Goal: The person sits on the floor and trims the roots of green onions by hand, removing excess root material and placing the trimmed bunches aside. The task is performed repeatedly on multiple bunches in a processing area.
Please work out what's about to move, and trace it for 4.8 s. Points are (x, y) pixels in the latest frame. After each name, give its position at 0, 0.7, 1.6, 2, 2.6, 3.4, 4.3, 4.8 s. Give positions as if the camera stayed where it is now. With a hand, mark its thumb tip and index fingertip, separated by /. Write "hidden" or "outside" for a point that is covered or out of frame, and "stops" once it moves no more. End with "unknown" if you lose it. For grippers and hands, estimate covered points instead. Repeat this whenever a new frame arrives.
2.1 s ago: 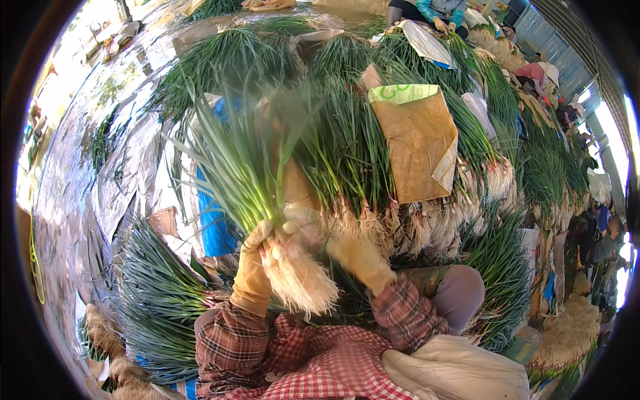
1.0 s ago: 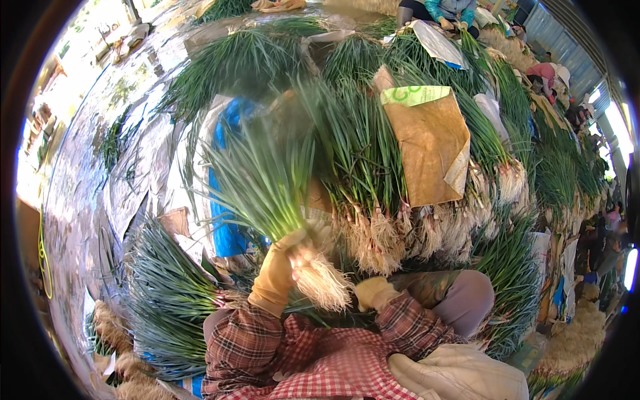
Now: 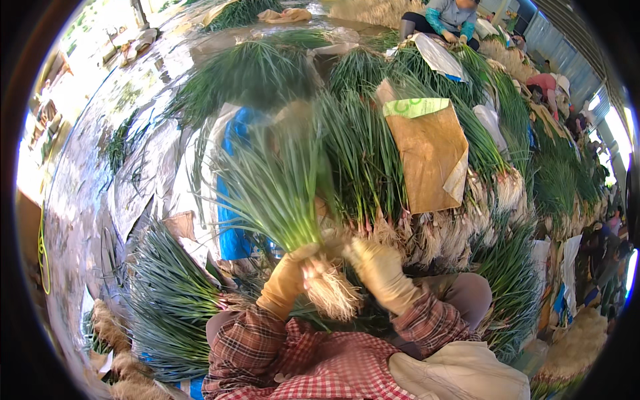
thick bunch of green onions: (295, 225) (291, 223) (270, 216) (294, 218) (308, 229) (281, 216) (213, 208) (169, 286)
single green onion: hidden hidden hidden (370, 174) (331, 205) hidden hidden hidden
left hand: (312, 246)/(326, 235) (298, 253)/(313, 248) (263, 244)/(282, 231) (302, 237)/(317, 233) (322, 251)/(336, 246) (282, 245)/(297, 227) (238, 227)/(259, 196) (182, 287)/(184, 275)
right hand: (357, 246)/(354, 248) (313, 210)/(295, 207) (323, 260)/(322, 251) (377, 219)/(378, 220) (363, 253)/(334, 240) (349, 252)/(333, 257) (409, 266)/(398, 271) (361, 285)/(352, 293)

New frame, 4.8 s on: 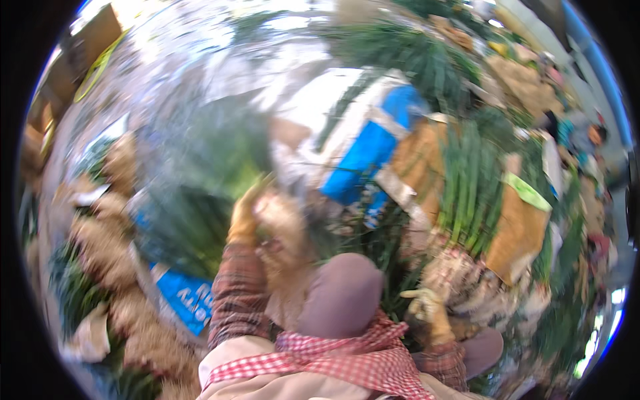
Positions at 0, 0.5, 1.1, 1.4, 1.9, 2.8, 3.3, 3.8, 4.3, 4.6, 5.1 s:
thick bunch of green onions: (240, 175) (237, 216) hidden hidden hidden hidden hidden hidden hidden hidden hidden
bunch of green onions: hidden hidden (466, 244) (450, 243) (460, 221) (441, 236) (444, 238) (448, 203) (429, 234) (438, 240) (435, 203)
left hand: (255, 186)/(263, 176) (234, 230)/(228, 229) (459, 275)/(451, 280) (438, 271)/(434, 283) (446, 234)/(448, 249) (445, 274)/(438, 279) (446, 266)/(445, 282) (452, 220)/(452, 234) (442, 262)/(438, 270) (439, 267)/(447, 280) (452, 225)/(452, 230)
right hand: (423, 294)/(408, 296) (457, 255)/(458, 260) (437, 285)/(434, 288) (446, 268)/(423, 269) (389, 282)/(394, 295) (429, 284)/(431, 289) (442, 251)/(427, 257) (435, 253)/(440, 265) (426, 282)/(426, 282) (448, 254)/(431, 260) (439, 248)/(440, 255)

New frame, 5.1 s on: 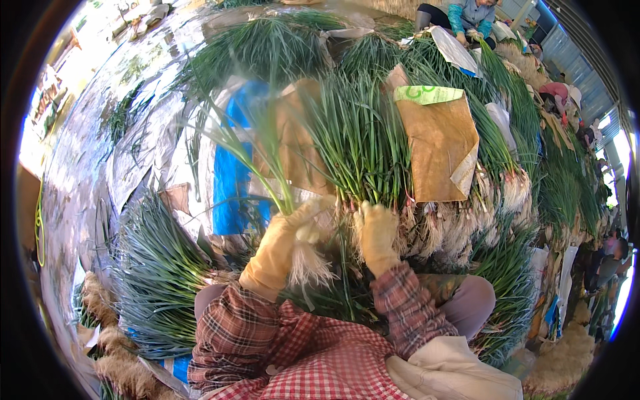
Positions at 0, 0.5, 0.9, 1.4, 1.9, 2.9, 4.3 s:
bunch of green onions: (280, 192) (294, 197) (302, 189) (315, 176) (300, 200) (321, 207) (309, 221)
single green onion: hidden (360, 177) (375, 172) (554, 245) hidden hidden hidden
left hand: (310, 202)/(327, 202) (325, 209)/(343, 215) (337, 205)/(352, 211) (347, 188)/(360, 188) (332, 215)/(347, 219) (355, 230)/(365, 232) (318, 242)/(336, 246)
right hand: (355, 213)/(366, 217) (362, 202)/(368, 208) (381, 200)/(374, 203) (536, 286)/(530, 275) (391, 208)/(401, 207) (385, 242)/(385, 246) (336, 231)/(324, 242)

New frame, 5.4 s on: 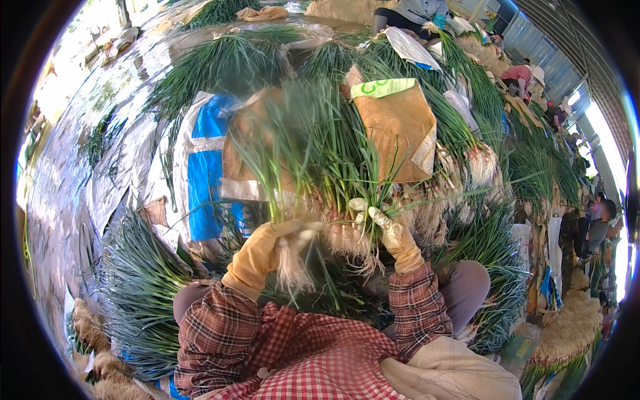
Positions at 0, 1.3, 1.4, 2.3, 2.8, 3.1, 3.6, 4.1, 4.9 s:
bunch of green onions: (276, 200) (253, 192) (262, 198) (296, 212) (282, 198) (290, 204) (289, 193) (264, 178) (265, 185)
single green onion: hidden (373, 131) (353, 155) (312, 187) hidden hidden hidden hidden hidden
left hand: (295, 219)/(308, 217) (280, 204)/(298, 197) (291, 211)/(307, 208) (313, 228)/(322, 228) (309, 217)/(320, 216) (316, 222)/(327, 222) (316, 215)/(327, 215) (279, 185)/(295, 180) (288, 194)/(306, 192)
right hand: (371, 210)/(358, 204) (382, 190)/(388, 190) (359, 217)/(364, 215) (318, 209)/(309, 219) (342, 217)/(358, 222) (379, 205)/(377, 207) (348, 231)/(352, 234) (395, 206)/(392, 201) (366, 190)/(377, 188)

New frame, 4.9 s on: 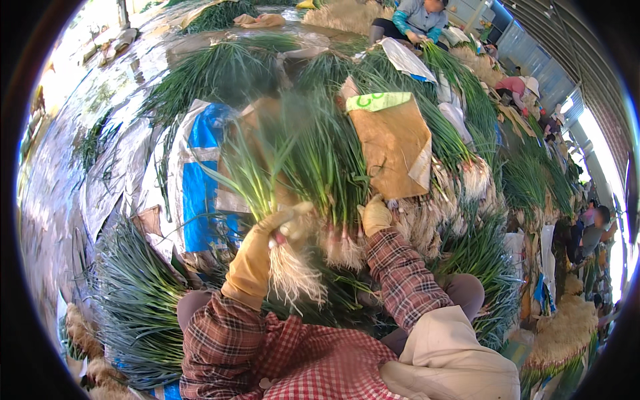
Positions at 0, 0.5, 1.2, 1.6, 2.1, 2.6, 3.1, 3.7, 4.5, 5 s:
bunch of green onions: (263, 200) (241, 202) (279, 212) (290, 222) (266, 215) (271, 214) (276, 215) (261, 213) (291, 228) (260, 214)
left hand: (286, 210)/(304, 207) (262, 208)/(282, 204) (309, 233)/(322, 235) (315, 244)/(327, 240) (290, 229)/(295, 233) (297, 232)/(302, 218) (299, 237)/(308, 231) (282, 226)/(287, 212) (321, 254)/(327, 245) (289, 236)/(293, 220)
right hand: (361, 203)/(372, 201) (392, 187)/(387, 193) (355, 240)/(352, 236) (336, 243)/(322, 245) (300, 259)/(311, 266) (346, 218)/(353, 224) (391, 211)/(374, 220) (343, 298)/(352, 294) (321, 275)/(320, 276) (318, 292)/(331, 294)

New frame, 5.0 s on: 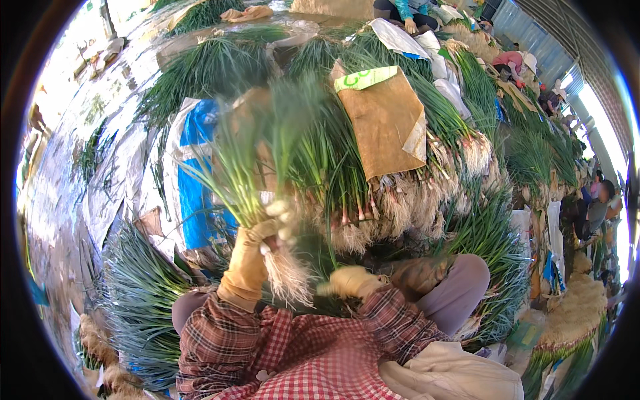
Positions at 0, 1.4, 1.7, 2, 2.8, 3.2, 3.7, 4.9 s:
bunch of green onions: (248, 205) (280, 210) (299, 211) (290, 208) (270, 197) (288, 208) (293, 213) (292, 214)
single green onion: hidden hidden (328, 193) (480, 182) hidden hidden hidden hidden
left hand: (278, 225)/(282, 208) (309, 232)/(313, 228) (327, 239)/(332, 236) (319, 229)/(325, 223) (292, 219)/(301, 205) (316, 232)/(324, 221) (311, 240)/(317, 232) (316, 236)/(325, 230)
right hand: (320, 279)/(334, 281) (327, 278)/(344, 282) (325, 214)/(316, 222) (466, 212)/(463, 203) (351, 213)/(356, 216) (344, 234)/(349, 239) (324, 232)/(310, 231) (320, 265)/(322, 265)

